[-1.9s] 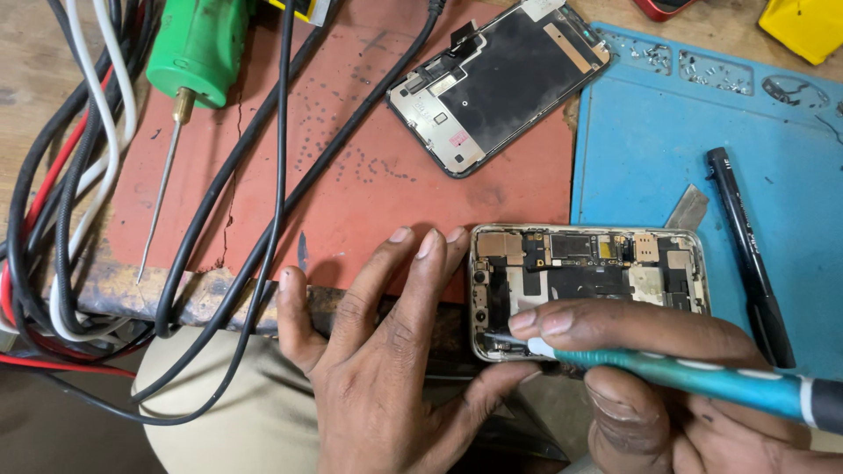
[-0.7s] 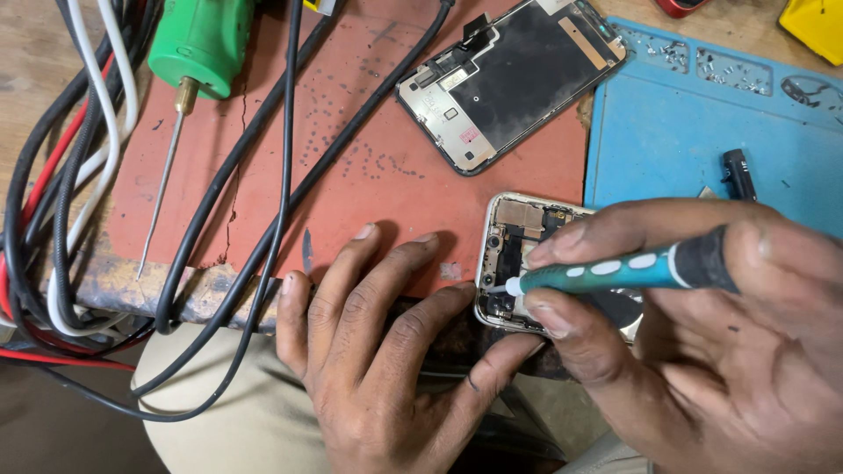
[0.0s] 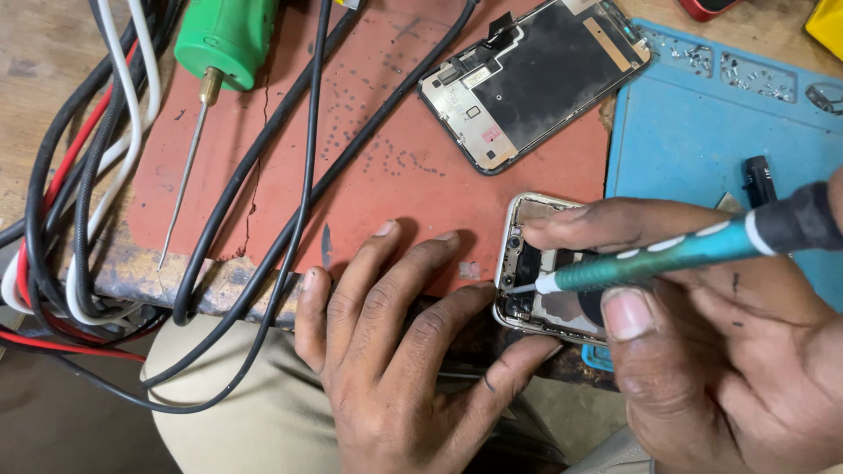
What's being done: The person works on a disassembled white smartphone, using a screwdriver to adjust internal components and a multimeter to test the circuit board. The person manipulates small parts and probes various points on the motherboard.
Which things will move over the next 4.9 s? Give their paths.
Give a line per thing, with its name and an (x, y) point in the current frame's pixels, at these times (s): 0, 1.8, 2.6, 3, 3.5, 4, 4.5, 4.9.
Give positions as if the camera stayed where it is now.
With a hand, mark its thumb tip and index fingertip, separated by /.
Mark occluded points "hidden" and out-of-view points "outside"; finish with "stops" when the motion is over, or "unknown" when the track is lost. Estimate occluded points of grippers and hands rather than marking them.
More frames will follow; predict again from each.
white opened smartphone body: (593, 270) (631, 281) (620, 278) (622, 278) stops
teal precision screwdriver: (672, 255) outside outside stops
left hand: (551, 341)/(481, 297) (537, 341)/(479, 300) (547, 343)/(483, 275) outside/(420, 467) (289, 312)/(269, 306) (265, 295)/(269, 285) (277, 377)/(252, 374) (146, 373)/(143, 360)
right hand: (645, 320)/(627, 266) (787, 293)/outside (625, 367)/(719, 197) (612, 350)/(701, 191) (614, 356)/(705, 195) (619, 359)/(699, 199) (622, 365)/(698, 198) (627, 365)/(700, 204)

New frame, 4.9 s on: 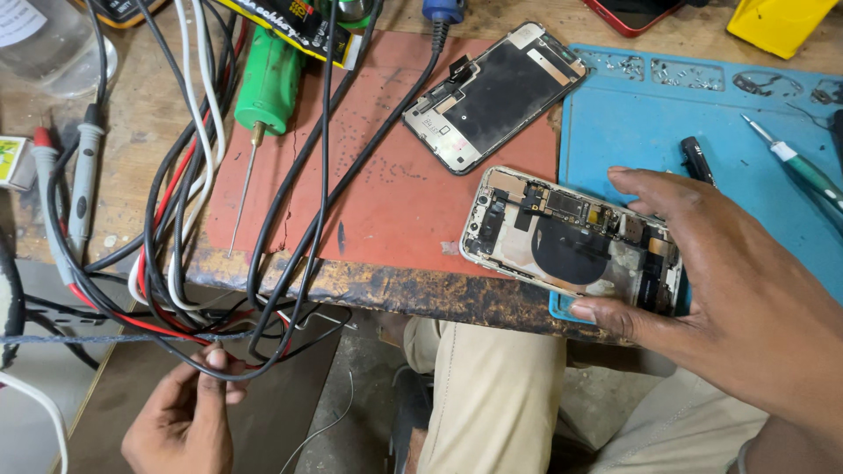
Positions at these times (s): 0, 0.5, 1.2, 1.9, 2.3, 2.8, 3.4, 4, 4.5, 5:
white opened smartphone body: (573, 244) (572, 242) (572, 244) (583, 238) (583, 238) (583, 238) (592, 233) (568, 237) (565, 243) (565, 235)
red-tipped grey multimeter probe: (53, 211) (53, 211) (87, 174) (461, 369) (787, 337) (349, 253) (307, 215) (397, 264) (464, 308) (496, 319)
black-tipped grey multimeter probe: (84, 187) (84, 187) (111, 159) (471, 364) (779, 262) (729, 274) (690, 283) (653, 293) (757, 232) (637, 337)
left hand: (215, 362)/(212, 354) (20, 359)/outside (116, 186)/(70, 159) (481, 386)/(439, 290) (779, 352)/(707, 230) (395, 205)/(366, 150) (308, 213)/(312, 204) (392, 257)/(390, 231) (479, 291)/(483, 274) (480, 322)/(483, 294)
right hand: (589, 315)/(627, 178) (588, 312)/(628, 181) (592, 318)/(628, 181) (573, 342)/(656, 251) (746, 374)/(809, 329) outside (602, 305)/(674, 243) (590, 321)/(649, 265) (726, 208)/(693, 159) (600, 324)/(614, 298)

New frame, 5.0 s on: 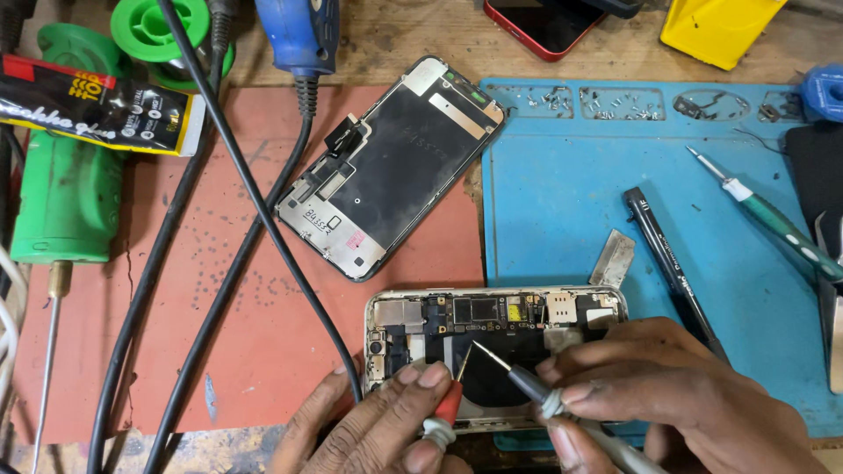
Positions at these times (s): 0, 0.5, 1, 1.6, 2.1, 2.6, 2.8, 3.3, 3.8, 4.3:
red-tipped grey multimeter probe: (437, 432) (435, 425) (444, 408) (444, 406) (444, 404) (445, 404) (445, 404) (428, 405) (365, 403) (318, 399)
black-tipped grey multimeter probe: (599, 435) (625, 431) (608, 434) (609, 435) (624, 443) (620, 433) (621, 433) (609, 433) (594, 419) (615, 441)
left hand: (423, 425)/(422, 388) (424, 422)/(425, 448) (459, 437)/(434, 418) (470, 443)/(439, 423) (469, 438)/(438, 424) (470, 441)/(441, 418) (468, 440)/(439, 419) (423, 423)/(409, 406) (357, 372)/(357, 363) (327, 358)/(326, 347)
right hand: (557, 415)/(570, 387) (579, 429)/(583, 368) (562, 411)/(573, 368) (557, 405)/(573, 370) (550, 407)/(575, 352) (553, 417)/(585, 364) (550, 412)/(584, 363) (547, 374)/(574, 360) (548, 383)/(582, 369) (568, 383)/(595, 379)

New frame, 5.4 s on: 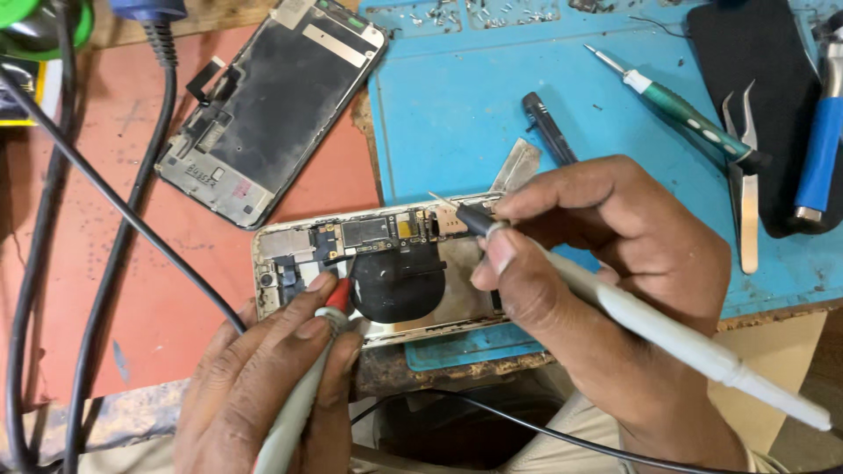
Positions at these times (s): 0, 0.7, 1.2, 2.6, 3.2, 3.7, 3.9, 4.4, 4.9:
red-tipped grey multimeter probe: (299, 395) (283, 429) (285, 427) (241, 424) (247, 421) (247, 417) (249, 415) (251, 423) (235, 437)
black-tipped grey multimeter probe: (619, 305) (613, 347) (691, 228) (451, 183) (448, 178) (457, 191) (462, 187) (440, 173) (565, 299)
left hand: (348, 332)/(318, 313) (356, 323)/(308, 321) (354, 321)/(307, 327) (306, 337)/(269, 333) (304, 338)/(277, 335) (306, 336)/(268, 330) (309, 329)/(272, 325) (313, 316)/(271, 320) (306, 323)/(263, 324)
right hand: (501, 246)/(504, 209) (499, 295)/(519, 244) (499, 157)/(532, 115) (443, 186)/(422, 137) (459, 182)/(424, 141) (440, 205)/(429, 155) (425, 217)/(428, 158) (436, 214)/(442, 142) (480, 268)/(513, 238)

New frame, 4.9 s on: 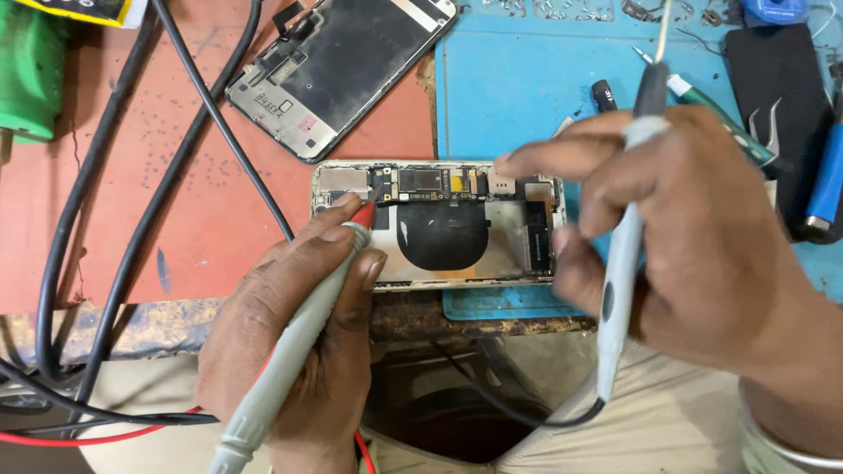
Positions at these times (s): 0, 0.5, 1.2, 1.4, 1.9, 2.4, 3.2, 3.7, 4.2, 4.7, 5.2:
red-tipped grey multimeter probe: (294, 340) (314, 329) (311, 339) (304, 341) (290, 335) (291, 329) (290, 329) (294, 327) (311, 326) (313, 330) (342, 335)
black-tipped grey multimeter probe: (624, 244) (547, 282) (533, 278) (647, 320) (599, 343) (593, 338) (596, 339) (586, 329) (644, 266) (630, 307) (621, 295)
left hand: (373, 243)/(331, 238) (383, 239)/(342, 229) (392, 247)/(349, 241) (378, 244)/(335, 236) (353, 253)/(319, 244) (353, 252)/(324, 243) (356, 252)/(323, 243) (355, 254)/(327, 242) (372, 254)/(339, 245) (383, 248)/(346, 246) (417, 267)/(379, 239)
right hand: (536, 219)/(586, 179) (481, 295)/(526, 247) (468, 320)/(521, 243) (520, 294)/(549, 219) (534, 292)/(558, 270) (521, 296)/(550, 267) (530, 285)/(559, 260) (524, 285)/(547, 255) (556, 200)/(583, 144) (532, 249)/(560, 194) (518, 267)/(543, 217)

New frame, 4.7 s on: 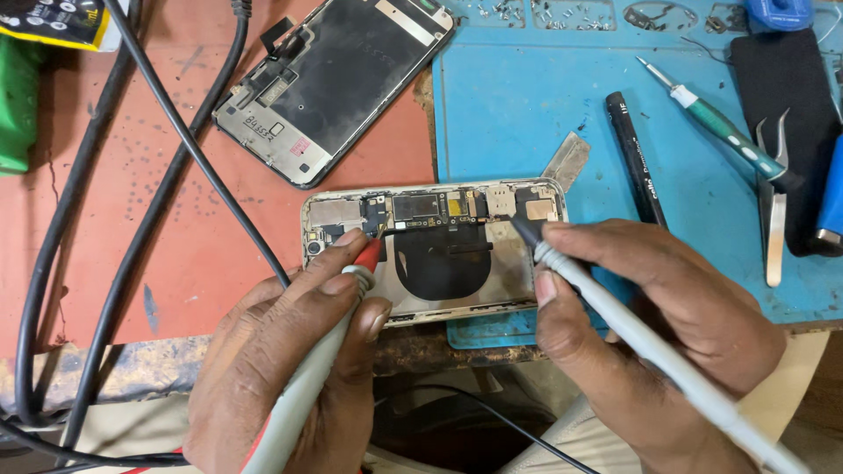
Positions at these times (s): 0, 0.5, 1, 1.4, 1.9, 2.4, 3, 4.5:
red-tipped grey multimeter probe: (311, 375) (342, 377) (329, 378) (330, 376) (331, 352) (282, 304) (316, 339) (320, 355)
black-tipped grey multimeter probe: (645, 342) (636, 329) (631, 332) (632, 332) (632, 336) (654, 337) (673, 339) (626, 335)
left hand: (383, 282)/(344, 282) (419, 298)/(379, 273) (407, 296)/(366, 284) (406, 296)/(364, 285) (369, 289)/(344, 273) (305, 263)/(294, 248) (362, 289)/(334, 275) (371, 296)/(346, 267)
right hand: (540, 279)/(568, 220) (525, 298)/(550, 243) (526, 295)/(545, 248) (520, 298)/(542, 246) (516, 303)/(540, 247) (566, 278)/(591, 255) (565, 320)/(588, 254) (514, 308)/(549, 257)

